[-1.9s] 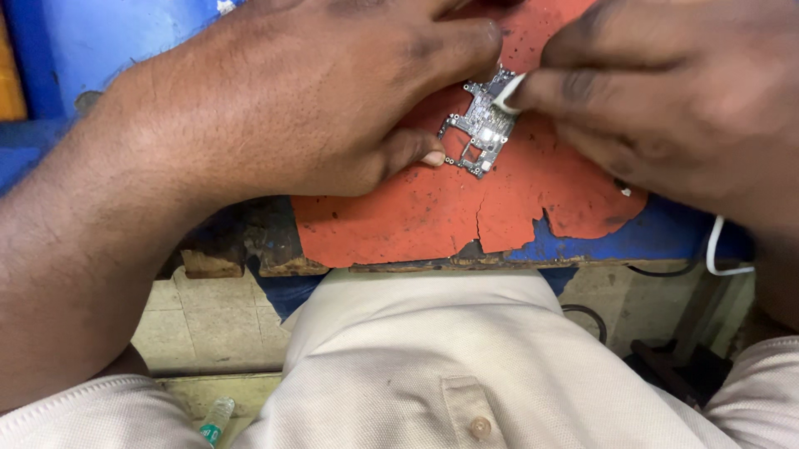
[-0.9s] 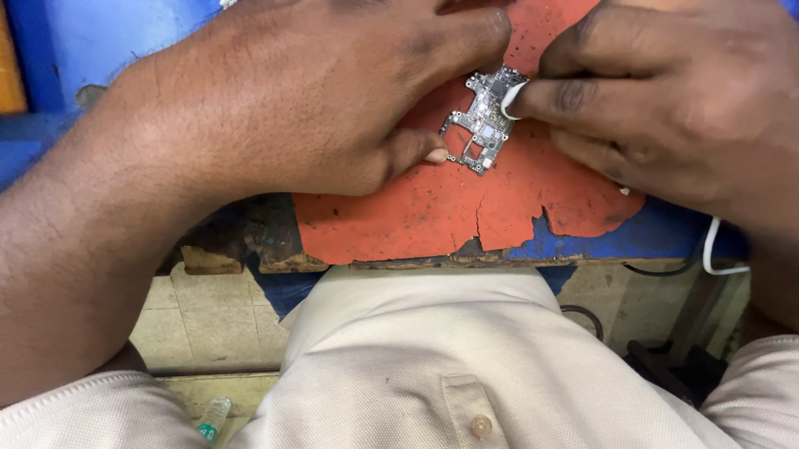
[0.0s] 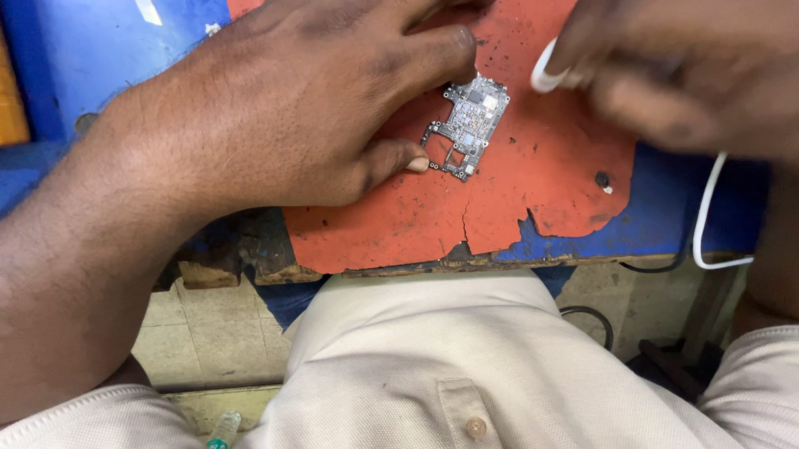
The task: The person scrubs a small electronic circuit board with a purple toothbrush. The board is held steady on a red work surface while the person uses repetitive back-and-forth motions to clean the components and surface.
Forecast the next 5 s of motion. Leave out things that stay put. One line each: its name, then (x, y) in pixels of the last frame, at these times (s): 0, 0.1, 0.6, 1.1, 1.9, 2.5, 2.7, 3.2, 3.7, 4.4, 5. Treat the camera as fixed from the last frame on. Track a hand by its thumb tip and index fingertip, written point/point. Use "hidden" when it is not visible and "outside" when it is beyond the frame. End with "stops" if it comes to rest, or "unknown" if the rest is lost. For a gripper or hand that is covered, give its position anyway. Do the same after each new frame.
white tissue: (546, 69) (621, 3) (572, 16) stops
purple toothbrush: hidden hidden hidden hidden (541, 40) (574, 62) (590, 71) (560, 93) (602, 91) (577, 82) (587, 80)
left hand: (420, 172)/(459, 71) (424, 175)/(467, 64) (424, 176)/(467, 59) (419, 164)/(450, 45) (396, 77)/(403, 47) (424, 175)/(480, 54) (427, 177)/(471, 57) (426, 177)/(473, 55) (428, 172)/(477, 62) (438, 179)/(462, 58) (438, 181)/(459, 58)
right hand: (584, 97)/(552, 81) (592, 80)/(565, 65) (591, 64)/(567, 51) (597, 47)/(573, 43) (606, 22)/(587, 28) (608, 83)/(608, 65) (611, 88)/(607, 69) (591, 124)/(594, 110) (617, 114)/(622, 97) (605, 108)/(601, 96) (608, 106)/(608, 97)

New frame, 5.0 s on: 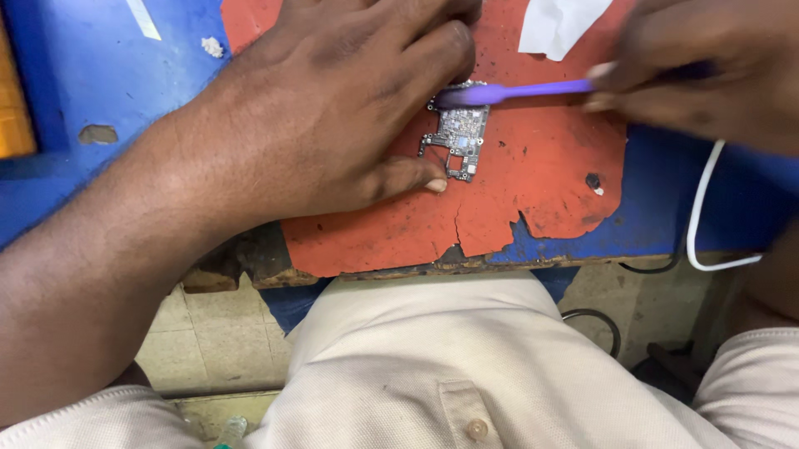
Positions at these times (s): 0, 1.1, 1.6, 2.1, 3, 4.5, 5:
purple toothbrush: (578, 86) (569, 88) (567, 88) (565, 91) (554, 93) (589, 87) (579, 95)

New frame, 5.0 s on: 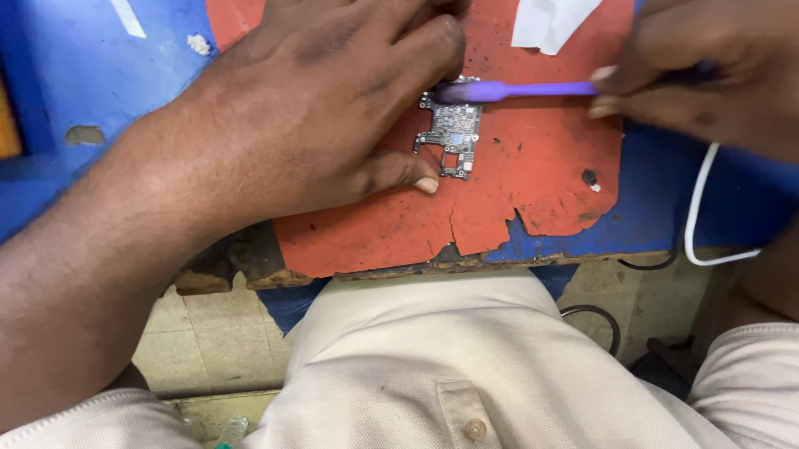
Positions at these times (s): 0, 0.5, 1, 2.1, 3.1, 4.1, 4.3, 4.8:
purple toothbrush: (577, 89) (561, 85) (613, 87) (551, 92) (545, 93) (565, 84) (540, 97) (578, 81)
left hand: (426, 192)/(436, 61) (424, 192)/(436, 56) (424, 186)/(446, 55) (431, 193)/(452, 49) (427, 196)/(448, 64) stops
right hand: (605, 101)/(610, 93) (602, 109)/(607, 89) (614, 98)/(622, 90) (584, 115)/(592, 95) (584, 112)/(582, 100) (586, 99)/(584, 83) (577, 114)/(585, 100) (591, 94)/(590, 87)

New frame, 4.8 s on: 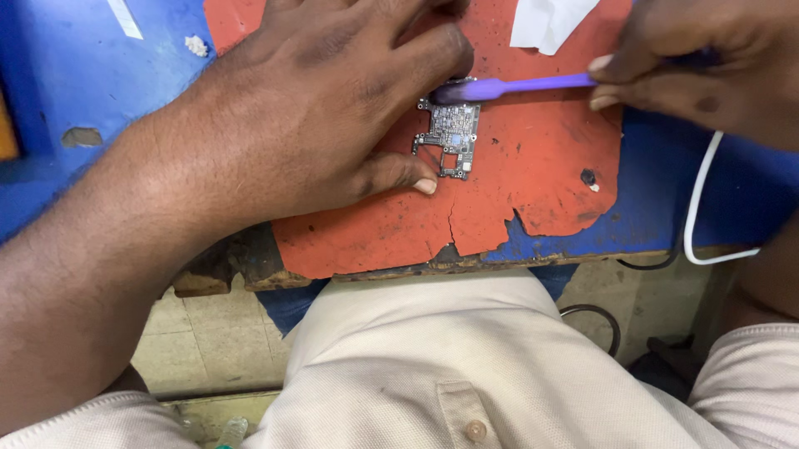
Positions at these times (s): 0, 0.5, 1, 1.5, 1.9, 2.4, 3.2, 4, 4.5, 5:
purple toothbrush: (574, 81) (553, 93) (549, 97) (559, 85) (547, 95) (560, 81) (562, 84) (548, 87) (571, 84) (549, 81)
right hand: (588, 94)/(587, 87) (588, 108)/(589, 96) (589, 111)/(594, 102) (583, 106)/(584, 94) (585, 117)/(584, 105) (580, 106)/(584, 91) (587, 99)/(592, 85) (575, 107)/(579, 89) (591, 99)/(588, 89) (581, 107)/(579, 89)

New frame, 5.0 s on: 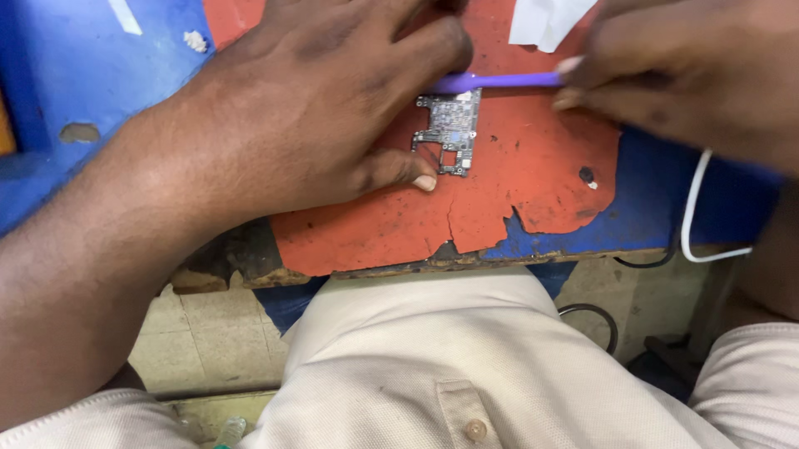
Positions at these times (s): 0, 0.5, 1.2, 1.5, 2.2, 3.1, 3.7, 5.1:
purple toothbrush: (549, 80) (567, 78) (575, 76) (589, 73) (546, 86) (580, 75) (590, 82) (608, 98)
right hand: (581, 106)/(579, 88) (587, 92)/(584, 80) (588, 95)/(588, 87) (598, 92)/(599, 77) (575, 114)/(578, 96) (589, 85)/(589, 78) (600, 92)/(604, 86) (615, 129)/(619, 116)

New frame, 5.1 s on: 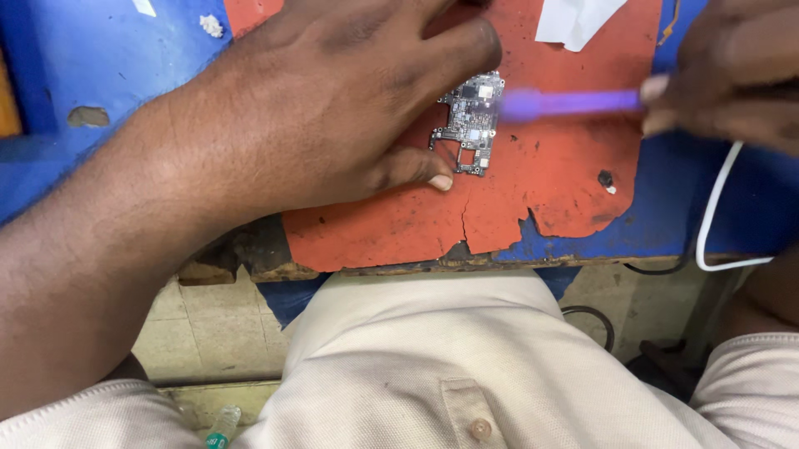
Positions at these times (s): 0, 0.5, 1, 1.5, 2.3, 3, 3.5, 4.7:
purple toothbrush: (627, 101) (558, 127) (571, 139) (564, 132) (552, 131) (576, 145) (569, 156) (572, 159)
left hand: (441, 198)/(484, 57) (422, 195)/(469, 64) (428, 194)/(478, 68) (424, 187)/(475, 67) (422, 191)/(465, 78) (412, 184)/(474, 66) (414, 204)/(475, 61) (439, 217)/(476, 65)
right hand: (633, 134)/(638, 120) (588, 148)/(598, 131) (584, 154)/(590, 136) (584, 149)/(587, 137) (593, 144)/(594, 135) (608, 161)/(619, 151) (588, 171)/(589, 156) (573, 171)/(583, 161)

